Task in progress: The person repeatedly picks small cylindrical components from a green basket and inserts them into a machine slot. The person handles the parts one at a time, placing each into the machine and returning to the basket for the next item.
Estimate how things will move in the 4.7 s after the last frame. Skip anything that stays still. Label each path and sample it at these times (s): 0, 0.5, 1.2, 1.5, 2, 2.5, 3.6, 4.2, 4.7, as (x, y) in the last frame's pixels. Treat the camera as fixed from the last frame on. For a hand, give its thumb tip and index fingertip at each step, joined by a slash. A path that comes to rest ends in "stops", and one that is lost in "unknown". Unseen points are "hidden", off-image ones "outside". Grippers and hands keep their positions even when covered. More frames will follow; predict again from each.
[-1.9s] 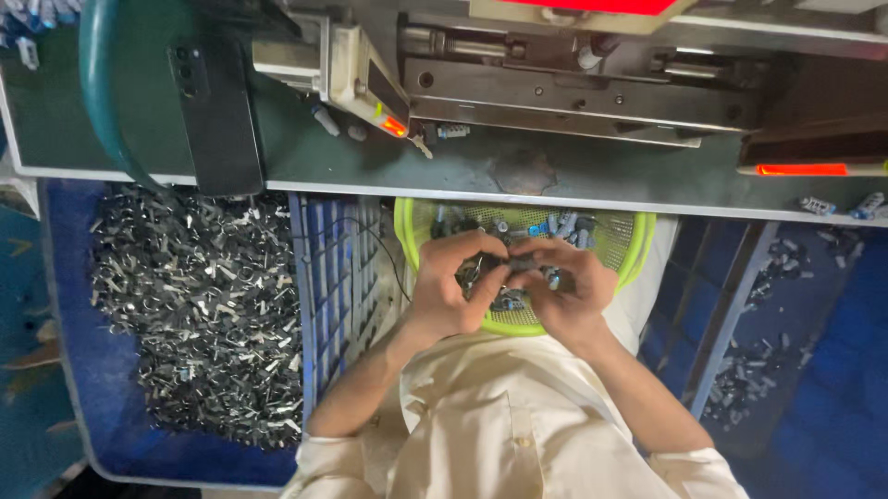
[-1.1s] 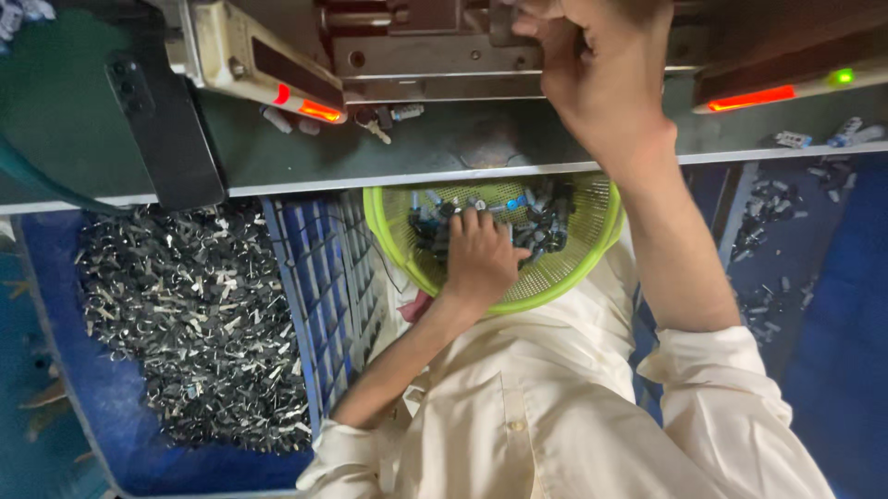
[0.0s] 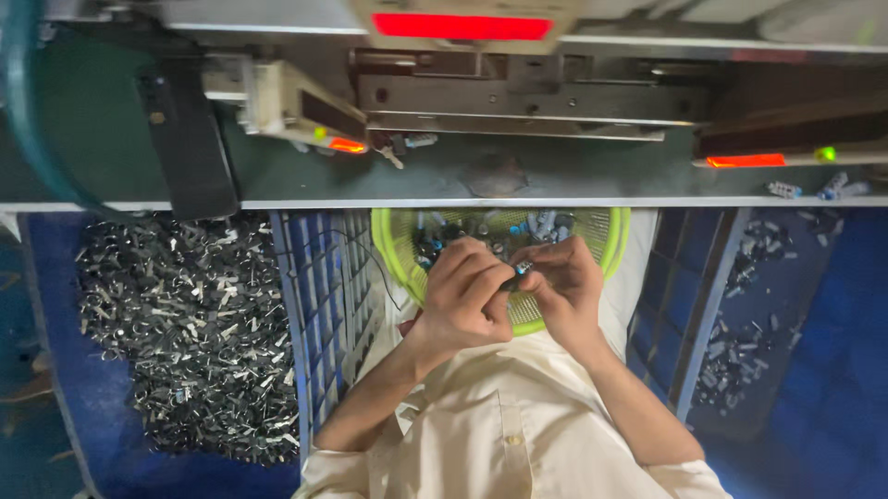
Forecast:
small grey lock cylinder: (523, 270) (573, 77) (535, 62) (535, 62) hidden hidden hidden hidden hidden
small grey lock cylinder: hidden hidden (510, 276) (534, 265) (568, 222) (517, 55) (521, 59) hidden hidden
small grey lock cylinder: hidden hidden hidden hidden hidden hidden (536, 277) (573, 224) (548, 57)
black-headed key: (508, 281) (483, 260) hidden hidden hidden hidden hidden hidden hidden
black-headed key: hidden hidden (479, 278) (503, 276) hidden hidden hidden hidden hidden
black-headed key: hidden hidden hidden hidden hidden hidden (501, 291) (468, 271) hidden
left hand: (496, 282)/(507, 271) (477, 268)/(482, 257) (486, 291)/(473, 268) (509, 280)/(508, 268) (378, 321)/(398, 302) (536, 275)/(529, 261) (522, 290)/(513, 275) (461, 276)/(463, 264) (454, 277)/(464, 285)
right hand: (525, 271)/(542, 258) (598, 99)/(599, 92) (509, 276)/(520, 260) (532, 272)/(556, 260) (556, 223)/(582, 207) (548, 78)/(539, 61) (535, 284)/(549, 269) (575, 227)/(592, 207) (562, 48)/(560, 49)

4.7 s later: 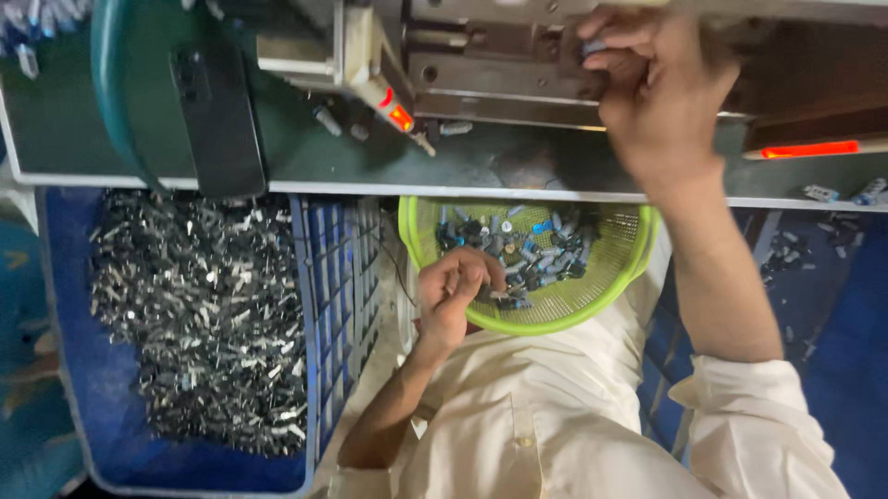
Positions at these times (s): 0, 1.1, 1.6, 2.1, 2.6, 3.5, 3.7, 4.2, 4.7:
small grey lock cylinder: hidden (538, 261) (598, 27) (573, 48) (573, 48) hidden hidden hidden hidden
small grey lock cylinder: hidden hidden hidden hidden (552, 295) (604, 247) (618, 196) (585, 48) (576, 58)
black-headed key: hidden hidden hidden hidden (521, 293) (488, 258) (450, 246) hidden hidden
left hand: (478, 272)/(486, 281) (457, 344)/(464, 326) (546, 270)/(549, 256) (567, 238)/(585, 216) (561, 304)/(545, 284) (489, 266)/(487, 260) (449, 245)/(455, 237) (449, 264)/(453, 258) (505, 300)/(501, 291)
right hand: (608, 41)/(609, 40) (537, 263)/(547, 255) (609, 34)/(612, 10) (598, 204)/(596, 187) (575, 296)/(583, 283) (589, 255)/(616, 236) (609, 200)/(654, 182) (622, 75)/(598, 53) (528, 284)/(519, 269)

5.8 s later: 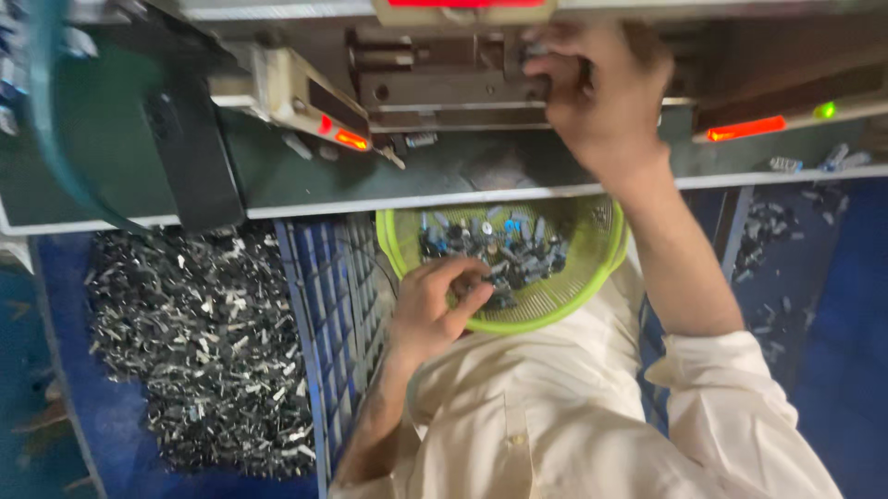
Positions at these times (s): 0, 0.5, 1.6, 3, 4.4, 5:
small grey lock cylinder: (534, 51) (513, 49) hidden hidden hidden hidden
small grey lock cylinder: hidden hidden (572, 275) (544, 54) hidden hidden
left hand: (488, 291)/(485, 272) (542, 240)/(535, 222) (556, 284)/(555, 268) (485, 276)/(486, 276) (536, 280)/(527, 267) (550, 305)/(561, 277)
right hand: (548, 37)/(556, 34) (594, 229)/(587, 228) (579, 277)/(598, 275) (507, 279)/(508, 250) (579, 92)/(543, 76) (576, 294)/(583, 274)

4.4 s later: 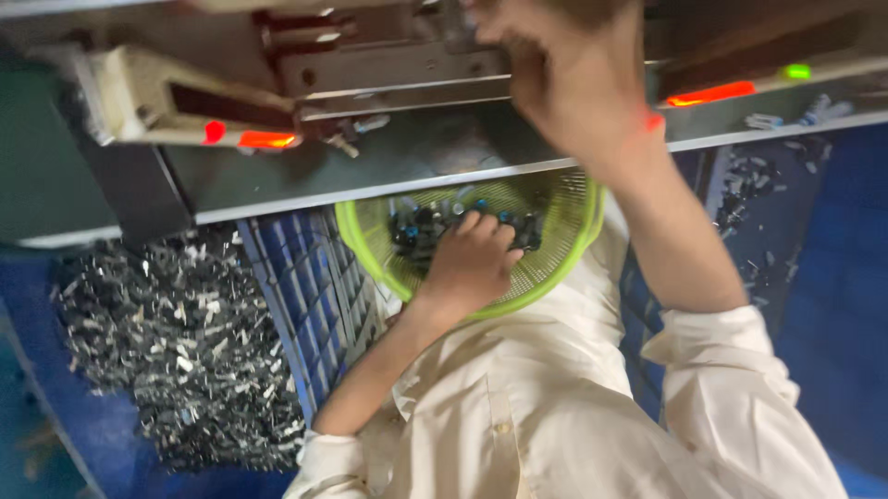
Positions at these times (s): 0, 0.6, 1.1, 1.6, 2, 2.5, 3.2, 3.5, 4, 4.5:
small grey lock cylinder: (469, 17) (452, 26) (452, 26) hidden hidden hidden hidden hidden hidden hidden
small grey lock cylinder: hidden hidden (536, 256) (523, 256) (531, 243) (546, 205) (468, 12) (473, 19) (473, 19) hidden
small grey lock cylinder: hidden hidden hidden hidden hidden hidden hidden (466, 261) (488, 239) (525, 114)
black-headed key: hidden hidden (515, 256) (496, 272) (492, 314) hidden hidden hidden hidden hidden
left hand: (515, 257)/(505, 243) (531, 281)/(541, 251) (517, 260)/(501, 240) (487, 260)/(496, 255) (483, 283)/(493, 275) (451, 269)/(453, 278) (444, 276)/(440, 259) (455, 274)/(445, 255) (461, 259)/(464, 251) (465, 306)/(460, 274)
right hand: (534, 53)/(489, 39) (557, 268)/(563, 247) (532, 264)/(554, 258) (527, 255)/(541, 243) (532, 237)/(537, 227) (538, 214)/(565, 187) (518, 64)/(478, 28) (473, 250)/(466, 231) (487, 245)/(504, 224) (512, 123)/(542, 98)

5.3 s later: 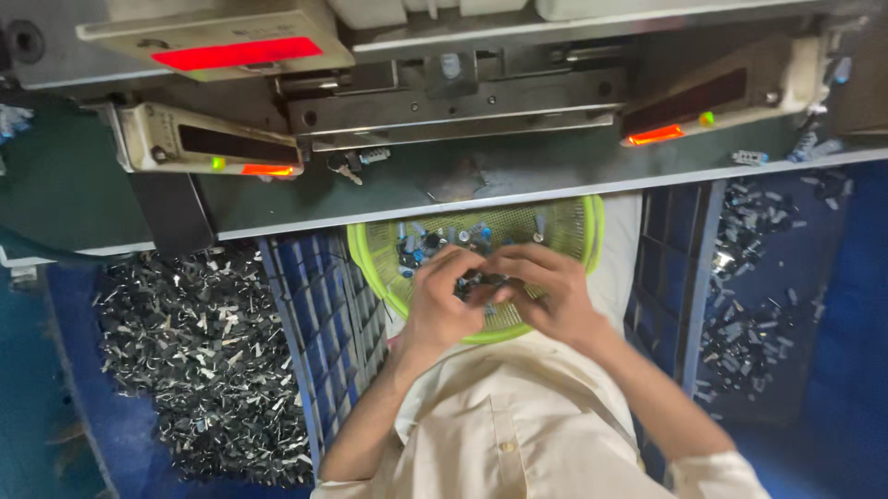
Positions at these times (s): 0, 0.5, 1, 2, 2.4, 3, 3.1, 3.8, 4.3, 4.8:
small grey lock cylinder: (499, 281) (525, 274) (546, 192) (500, 100) (480, 60) hidden hidden hidden hidden hidden
small grey lock cylinder: hidden hidden hidden (495, 288) (517, 264) (506, 39) (502, 43) (484, 58) hidden hidden
black-headed key: (472, 281) (490, 276) (453, 278) hidden hidden hidden hidden hidden hidden hidden
left hand: (496, 292)/(486, 272) (505, 285)/(499, 275) (463, 282)/(458, 273) (480, 293)/(468, 278) (466, 310)/(460, 299) (472, 316)/(478, 303) (467, 301)/(464, 288) (477, 300)/(471, 279) (460, 316)/(463, 311) (467, 281)/(463, 274)
right hand: (511, 287)/(500, 267) (534, 277)/(553, 271) (524, 194)/(565, 177) (499, 295)/(503, 285) (509, 267)/(533, 250) (494, 41)/(481, 31) (500, 50)/(477, 44) (511, 284)/(505, 265) (490, 293)/(472, 272) (499, 275)/(498, 258)

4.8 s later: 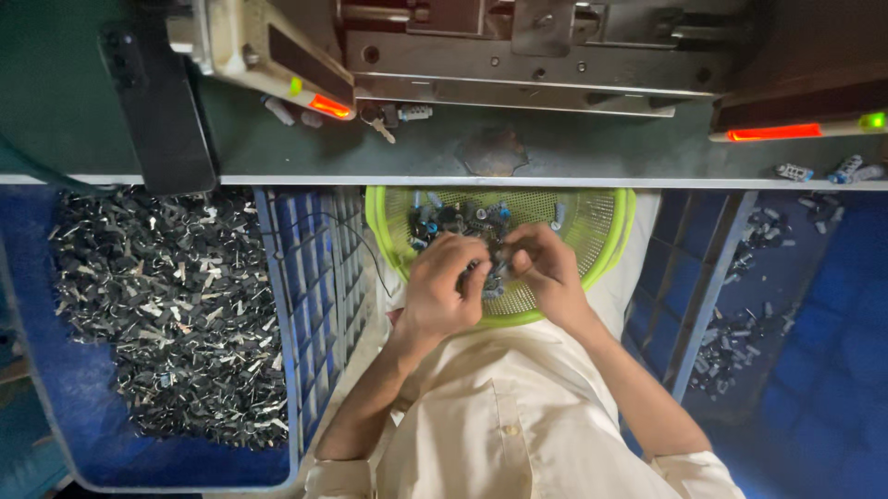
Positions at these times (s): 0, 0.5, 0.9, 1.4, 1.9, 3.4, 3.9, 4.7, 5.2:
small grey lock cylinder: (502, 255) (501, 255) (511, 262) (576, 152) hidden hidden hidden hidden hidden
small grey lock cylinder: hidden hidden hidden hidden hidden (479, 248) (492, 267) (567, 101) (539, 13)
black-headed key: hidden (471, 259) (480, 265) (431, 260) hidden hidden hidden hidden hidden
left hand: (483, 262)/(482, 255) (486, 260)/(478, 241) (493, 271)/(490, 258) (447, 259)/(447, 247) (424, 291)/(425, 280) (461, 270)/(455, 261) (482, 274)/(468, 266) (459, 256)/(454, 242) (455, 234)/(459, 221)
right hand: (509, 259)/(510, 242) (503, 262)/(513, 254) (510, 261)/(537, 251) (569, 150)/(603, 136) unknown

